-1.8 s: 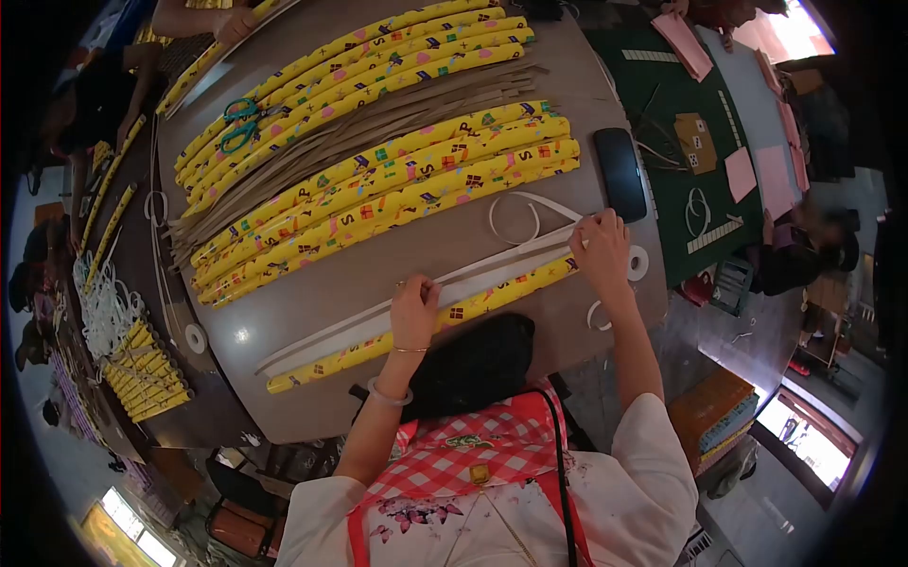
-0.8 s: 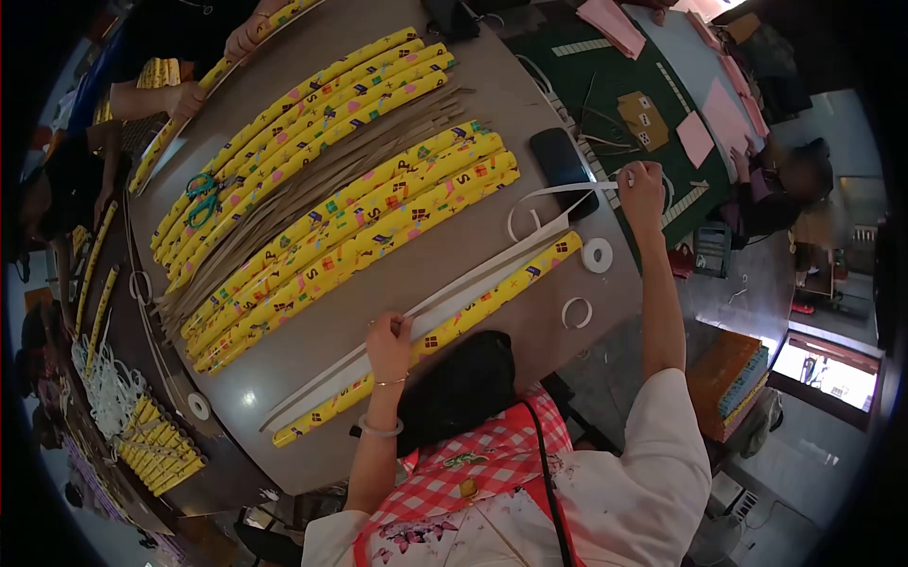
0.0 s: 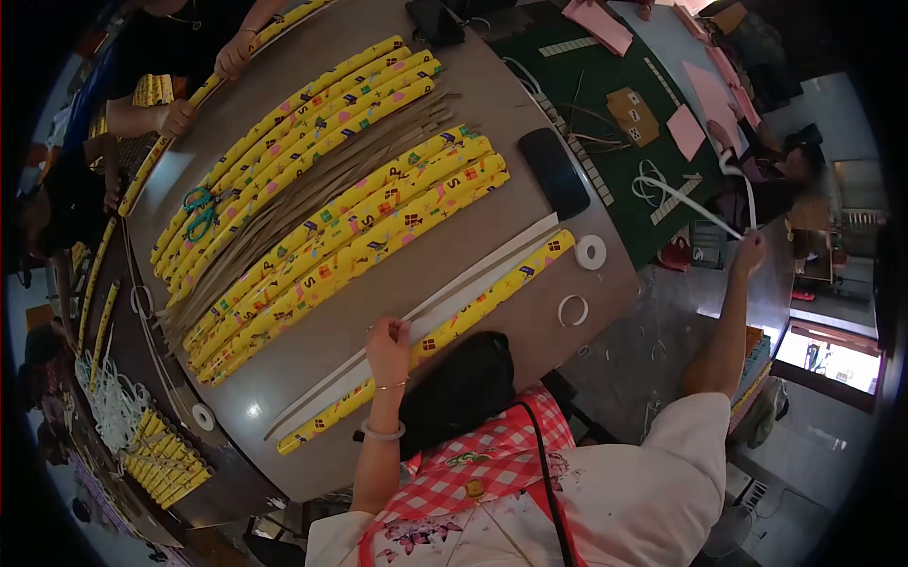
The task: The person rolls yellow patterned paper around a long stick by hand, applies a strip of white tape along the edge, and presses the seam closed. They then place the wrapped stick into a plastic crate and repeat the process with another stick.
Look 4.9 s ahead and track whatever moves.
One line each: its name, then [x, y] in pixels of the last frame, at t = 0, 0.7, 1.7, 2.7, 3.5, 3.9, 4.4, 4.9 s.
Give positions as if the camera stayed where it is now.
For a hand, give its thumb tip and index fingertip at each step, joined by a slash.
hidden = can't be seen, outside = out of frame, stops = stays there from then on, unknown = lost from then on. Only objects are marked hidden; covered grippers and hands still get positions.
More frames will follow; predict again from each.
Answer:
thin brown strip: [428, 305] [428, 304] [411, 316] stops
right hand: [753, 230]/[750, 233] [628, 280]/[630, 279] [576, 217]/[577, 216] [557, 212]/[562, 213] [555, 213]/[560, 215] stops

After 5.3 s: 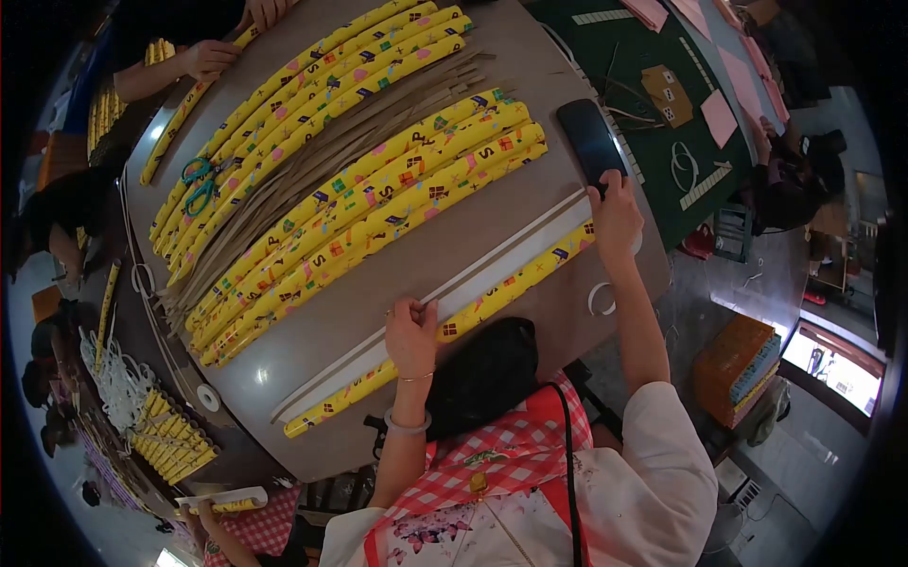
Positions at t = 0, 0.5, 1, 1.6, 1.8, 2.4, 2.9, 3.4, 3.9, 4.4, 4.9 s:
yellow patterned paper roll: [448, 329] [448, 329] [448, 329] [448, 329] [448, 329] [448, 329] [433, 340] [428, 330] [428, 331] [427, 336] [419, 344]
thin brown strip: [436, 293] [438, 292] [440, 293] [437, 292] [437, 292] [439, 292] [406, 314] [395, 319] [394, 330] [401, 324] [390, 334]
left hand: [434, 305]/[418, 309] [434, 304]/[418, 309] [434, 304]/[418, 308] [434, 304]/[418, 308] [434, 303]/[418, 308] [433, 304]/[418, 309] [431, 303]/[417, 307] [431, 306]/[421, 303] [413, 312]/[409, 308] [363, 327]/[397, 305] [336, 358]/[327, 351]
right hand: [595, 190]/[606, 183] [605, 194]/[603, 187] [464, 284]/[470, 279] [542, 228]/[548, 229] [572, 207]/[576, 209] [606, 194]/[608, 197] [484, 329]/[472, 315] [484, 323]/[464, 314] stops

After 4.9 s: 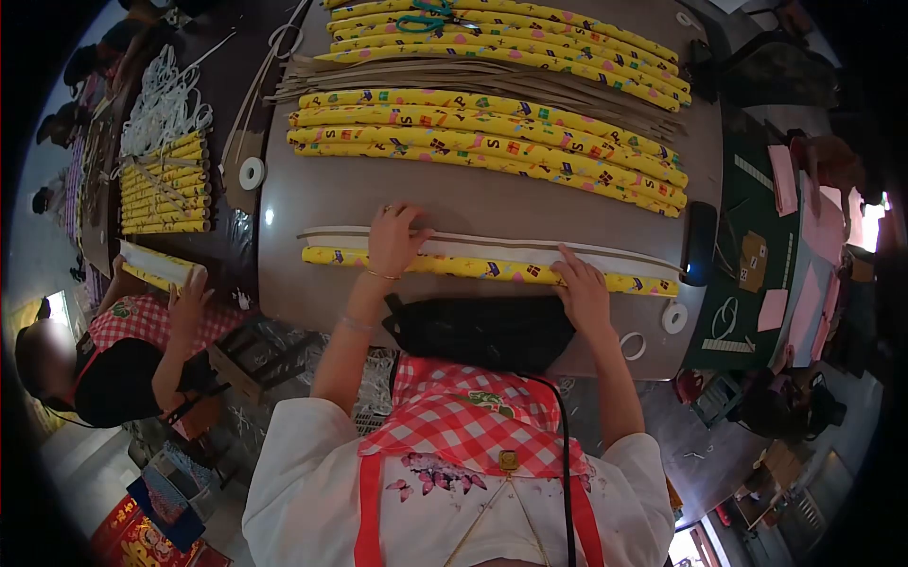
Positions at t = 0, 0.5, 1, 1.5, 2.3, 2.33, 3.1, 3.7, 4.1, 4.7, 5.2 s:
yellow patterned paper roll: [491, 269] [490, 269] [490, 266] [492, 266] [494, 260] [493, 259] [489, 254] [490, 250] [491, 248] stops
left hand: [429, 223]/[426, 212] [422, 224]/[418, 222] [416, 227]/[416, 228] [419, 219]/[417, 218] [415, 220]/[415, 219] [414, 221]/[414, 219] [417, 220]/[416, 219] [417, 218]/[416, 219] [416, 216]/[414, 218] [454, 259]/[459, 227] [449, 239]/[438, 205]
right hand: [559, 290]/[558, 270] [559, 290]/[557, 268] [552, 292]/[556, 269] [550, 290]/[551, 269] [555, 283]/[553, 263] [555, 283]/[553, 263] [562, 282]/[554, 260] [564, 279]/[559, 261] [568, 278]/[560, 258] [569, 276]/[560, 255] [572, 275]/[559, 249]

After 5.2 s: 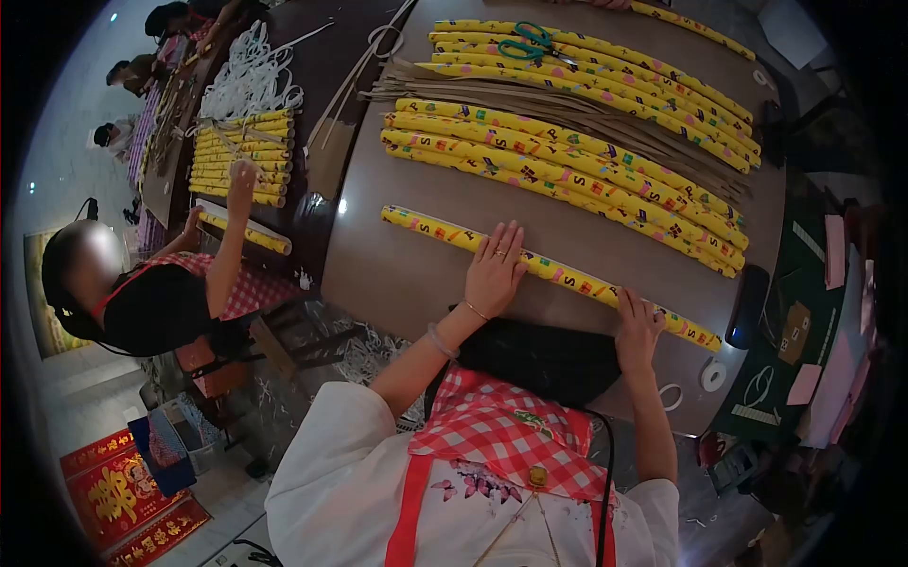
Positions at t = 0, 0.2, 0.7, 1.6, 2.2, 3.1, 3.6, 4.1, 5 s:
yellow patterned paper roll: [559, 274] [562, 273] [587, 276] [600, 253] [599, 252] [599, 252] [596, 250] [590, 247] [588, 244]
left hand: [524, 264]/[520, 230] [527, 259]/[523, 226] [533, 242]/[532, 212] [567, 241]/[583, 216] [567, 249]/[586, 234] stops
right hand: [629, 318]/[623, 291] [626, 315]/[625, 287] [616, 304]/[638, 273] [638, 284]/[641, 262] [647, 298]/[667, 274] [708, 322]/[742, 320] [653, 305]/[671, 282] [660, 293]/[680, 273] [653, 291]/[660, 289]

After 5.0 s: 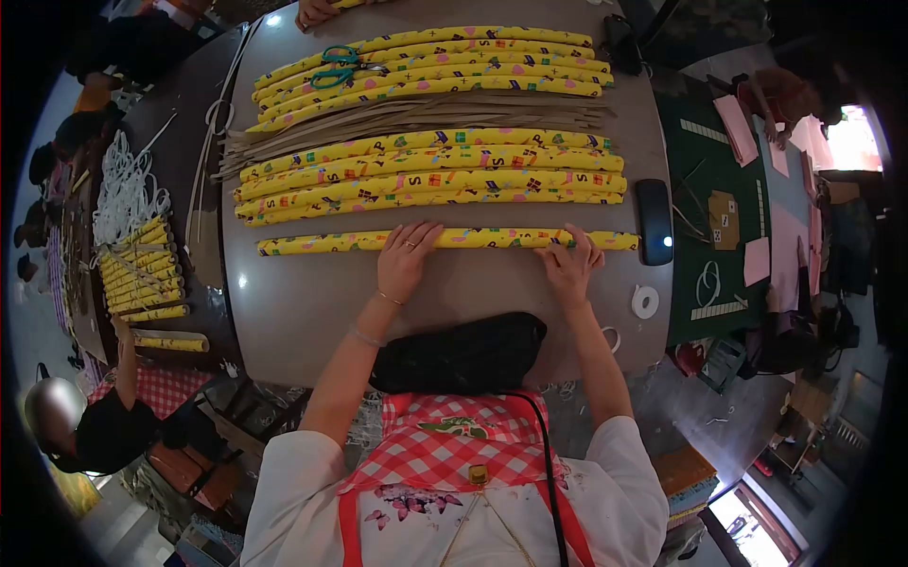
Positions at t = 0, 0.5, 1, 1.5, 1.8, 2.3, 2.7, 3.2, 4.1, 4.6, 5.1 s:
yellow patterned paper roll: [448, 237] [448, 238] [445, 239] [439, 239] [435, 240] [430, 240] [419, 239] [400, 238] [397, 245] stops
left hand: [428, 245]/[439, 225] [429, 247]/[439, 226] [428, 247]/[438, 226] [425, 248]/[434, 226] [426, 253]/[431, 226] [373, 267]/[368, 235] [338, 255]/[331, 228] [333, 252]/[331, 233] stops
right hand: [537, 251]/[543, 247] [539, 250]/[545, 243] [541, 252]/[527, 241] [518, 253]/[504, 244] [519, 246]/[502, 233] [521, 246]/[501, 235] [431, 256]/[416, 230] [370, 253]/[358, 239] [352, 252]/[334, 242] [350, 250]/[341, 238] [350, 246]/[345, 228]

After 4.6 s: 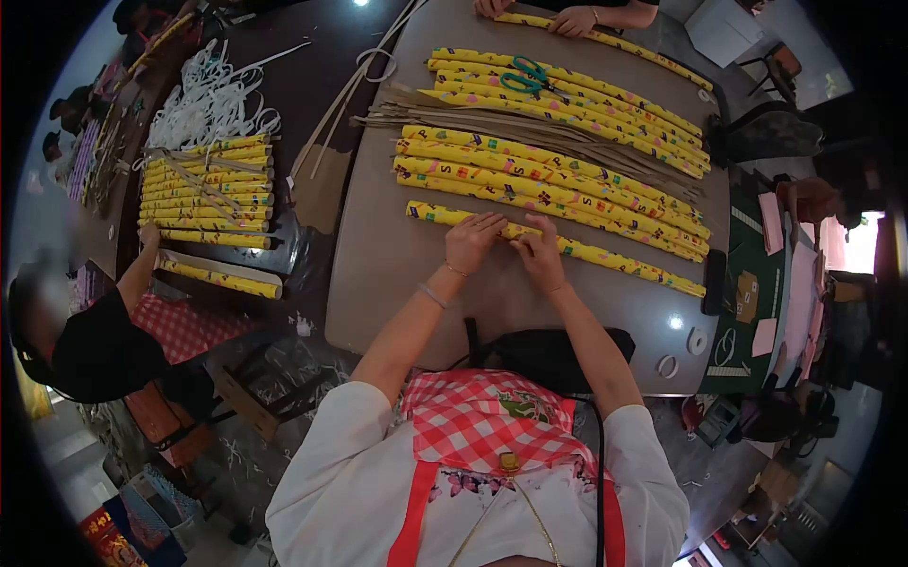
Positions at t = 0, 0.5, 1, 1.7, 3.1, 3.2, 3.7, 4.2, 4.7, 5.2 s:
yellow patterned paper roll: [562, 245] [567, 248] [566, 249] [563, 248] [558, 246] [558, 247] [558, 246] [559, 246] [565, 247] [587, 252]
left hand: [496, 232]/[502, 219] [498, 235]/[505, 215] [486, 243]/[496, 233] [443, 223]/[449, 214] [522, 253]/[513, 217] [508, 251]/[496, 214] [414, 221]/[378, 206] [456, 211]/[401, 207] [405, 204]/[409, 214] [520, 241]/[533, 216]
right hand: [518, 239]/[517, 226] [519, 236]/[525, 219] [517, 240]/[520, 228] [503, 238]/[497, 225] [516, 239]/[514, 225] [513, 241]/[512, 225] [511, 242]/[511, 226] [511, 242]/[511, 226] [518, 248]/[516, 228] [540, 254]/[553, 227]

